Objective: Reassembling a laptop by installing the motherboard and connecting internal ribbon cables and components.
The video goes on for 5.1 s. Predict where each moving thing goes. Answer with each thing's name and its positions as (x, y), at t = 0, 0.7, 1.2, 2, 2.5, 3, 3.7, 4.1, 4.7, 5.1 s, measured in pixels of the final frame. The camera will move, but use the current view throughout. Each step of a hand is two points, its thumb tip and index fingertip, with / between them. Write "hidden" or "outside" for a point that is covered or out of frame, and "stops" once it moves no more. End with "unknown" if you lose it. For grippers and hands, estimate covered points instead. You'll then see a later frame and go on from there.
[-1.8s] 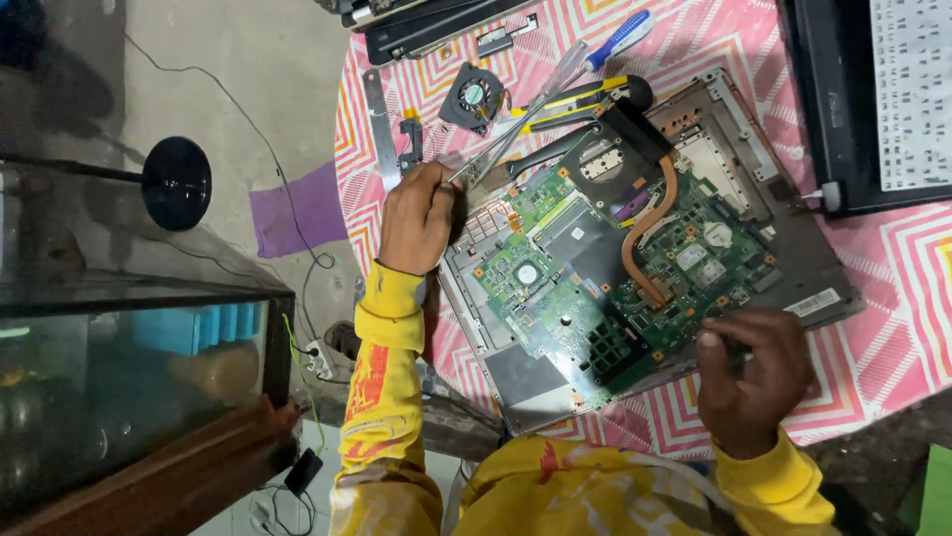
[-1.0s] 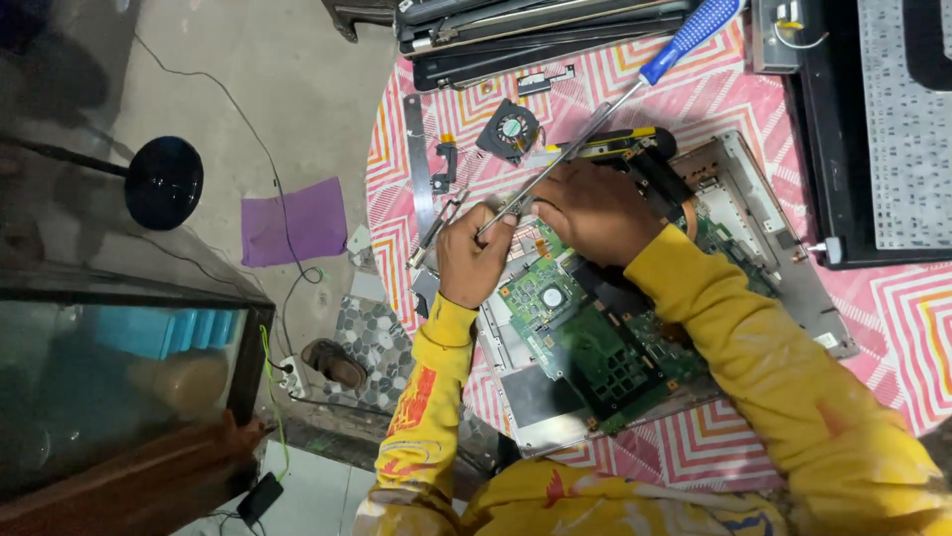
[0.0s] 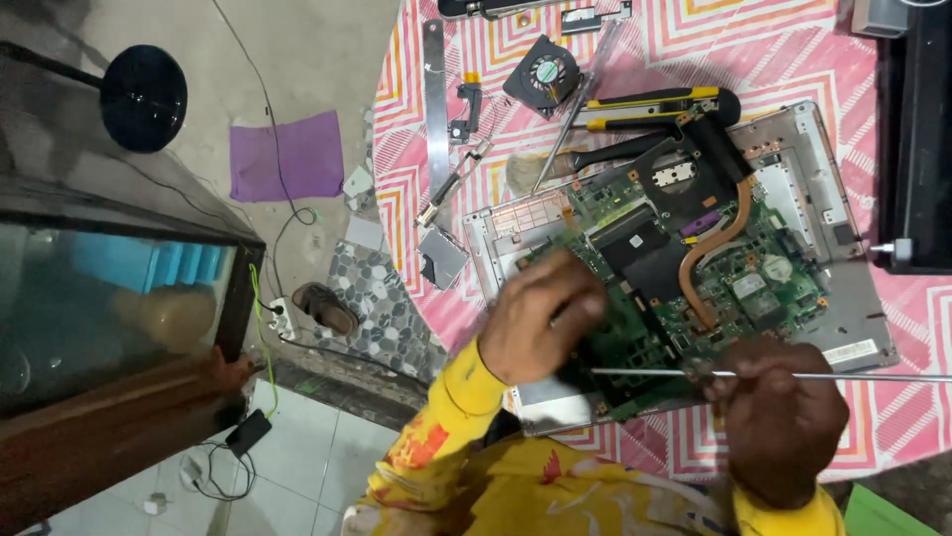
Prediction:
long blue-handled screwdriver: (796, 375) (810, 402) (806, 403) (842, 434) (860, 431) (872, 431) (880, 421) (874, 429) (857, 425) (850, 424)
left hand: (601, 309)/(594, 302) (522, 182)/(524, 179) (520, 191)/(529, 183) (536, 191)/(543, 182) (603, 299)/(601, 283) (686, 379)/(687, 371) (715, 397)/(718, 390) (698, 380)/(697, 369) (696, 370)/(699, 362) (692, 373)/(703, 357)
right hand: (760, 367)/(738, 367) (813, 406)/(790, 404) (802, 403)/(782, 403) (828, 426)/(796, 427) (869, 423)/(838, 426) (848, 416)/(827, 420) (809, 399)/(796, 414) (834, 408)/(830, 422) (888, 415)/(868, 431) (885, 417)/(857, 425)

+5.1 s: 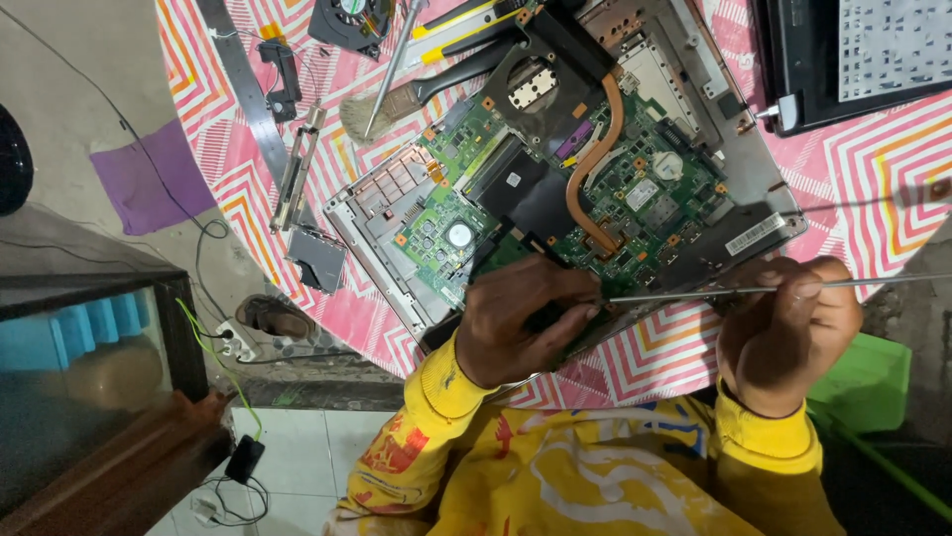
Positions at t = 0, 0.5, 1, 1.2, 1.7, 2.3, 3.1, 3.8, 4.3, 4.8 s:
long blue-handled screwdriver: (788, 287) (793, 318) (805, 330) (822, 338) (836, 322) (852, 287) (791, 246) (879, 226) outside outside
left hand: (591, 309)/(596, 291) (591, 312)/(601, 288) (602, 353)/(617, 309) (620, 377)/(626, 332) (630, 349)/(632, 330) (577, 274)/(592, 238) (572, 266)/(583, 233) (690, 268)/(699, 189) (860, 299)/(928, 213) (840, 277)/(892, 210)
right hand: (817, 281)/(791, 294) (823, 319)/(807, 316) (821, 343)/(806, 341) (811, 332)/(782, 334) (799, 313)/(788, 320) (881, 278)/(850, 277) (782, 222)/(770, 240) (721, 202)/(760, 243) (754, 201)/(815, 236) (748, 193)/(832, 213)

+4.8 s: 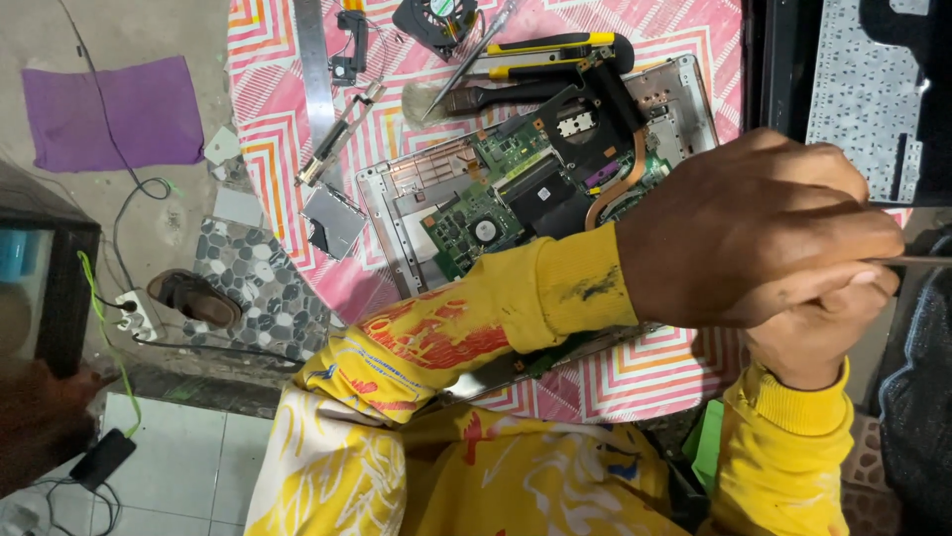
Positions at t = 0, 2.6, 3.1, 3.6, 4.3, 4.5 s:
long blue-handled screwdriver: (907, 261) hidden hidden hidden (903, 315) (876, 318)
left hand: (853, 277)/(890, 236) (626, 231)/(634, 217) (604, 258)/(626, 232) (610, 261)/(638, 233) (747, 324)/(759, 299) (746, 352)/(762, 320)

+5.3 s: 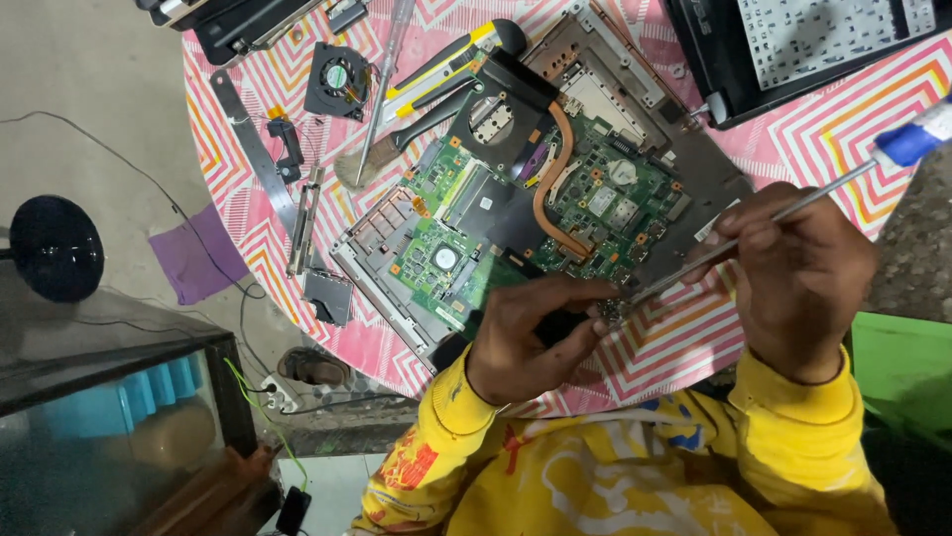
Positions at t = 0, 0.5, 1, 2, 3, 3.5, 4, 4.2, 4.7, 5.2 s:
long blue-handled screwdriver: (781, 214) (769, 206) (770, 238) (751, 267) (736, 236) (748, 221) (754, 209) (760, 207) (716, 226) (753, 228)
left hand: (592, 327)/(610, 294) (603, 333)/(606, 298) (608, 324)/(602, 294) (583, 319)/(576, 286) (573, 312)/(582, 280) (572, 318)/(586, 291) (601, 329)/(602, 312) (595, 311)/(600, 290) (578, 292)/(575, 280) (577, 303)/(573, 269)
right hand: (749, 229)/(732, 229) (776, 208)/(745, 209) (781, 232)/(752, 234) (796, 267)/(774, 262) (780, 221)/(759, 226) (775, 250)/(790, 248) (762, 240)/(765, 223) (752, 269)/(740, 257) (731, 241)/(743, 203) (766, 224)/(750, 219)

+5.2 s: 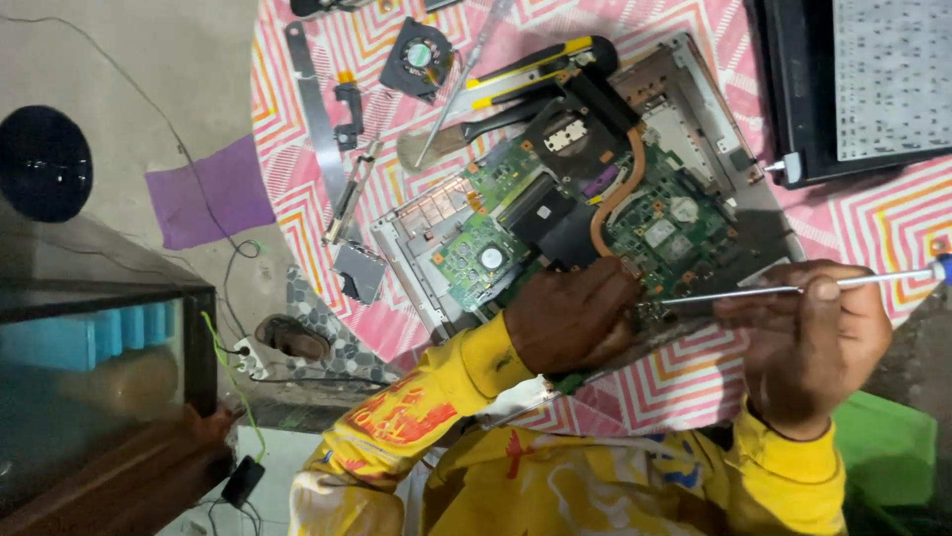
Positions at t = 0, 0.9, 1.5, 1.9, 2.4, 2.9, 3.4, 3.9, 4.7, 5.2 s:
long blue-handled screwdriver: (818, 284) (800, 288) (806, 309) (769, 326) (772, 314) (769, 313) (762, 297) (756, 283) (788, 284) (778, 276)
left hand: (627, 319)/(636, 284) (637, 315)/(642, 293) (626, 334)/(624, 332) (578, 297)/(583, 292) (577, 290)/(582, 289) (565, 279)/(574, 271) (551, 263)/(566, 258) (556, 259)/(568, 247) (571, 271)/(580, 264) (583, 266)/(592, 262)
right hand: (834, 282)/(815, 275) (844, 281)/(822, 285) (869, 301)/(844, 302) (938, 402)/(922, 345) (944, 365)/(923, 321) outside/(911, 322) (941, 365)/(896, 313) (943, 345)/(896, 308) outside/(939, 285) unknown

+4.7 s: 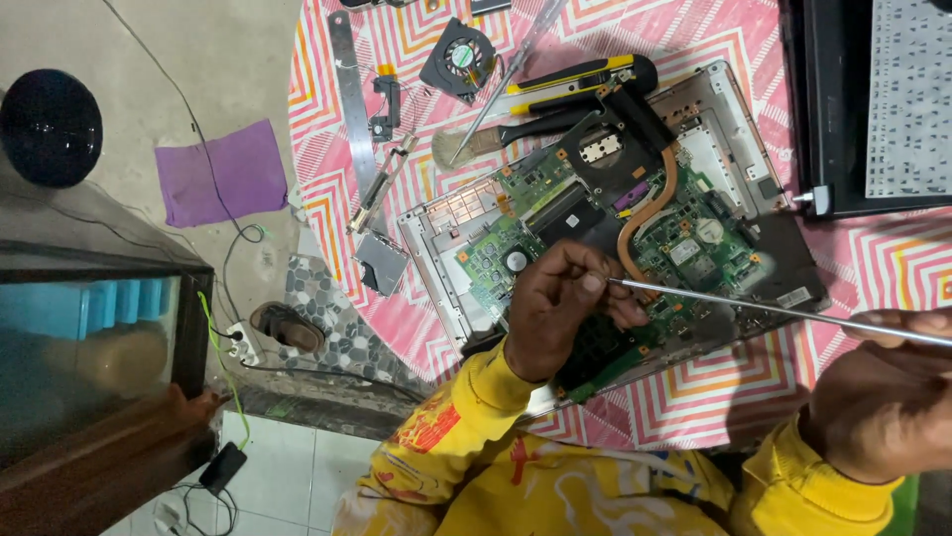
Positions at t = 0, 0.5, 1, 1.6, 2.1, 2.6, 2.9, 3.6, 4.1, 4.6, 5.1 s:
long blue-handled screwdriver: (796, 314) (785, 306) (776, 299) (813, 214) (779, 164) (771, 174) (769, 167) (761, 150) (745, 147) (834, 75) outside
left hand: (596, 282)/(603, 276) (606, 278)/(614, 275) (602, 267)/(621, 263) (579, 249)/(587, 168) (580, 320)/(607, 288) (594, 336)/(621, 260) (605, 328)/(614, 242) (607, 328)/(615, 243) (602, 323)/(616, 243) (725, 88)/outside (752, 8)/(790, 5)

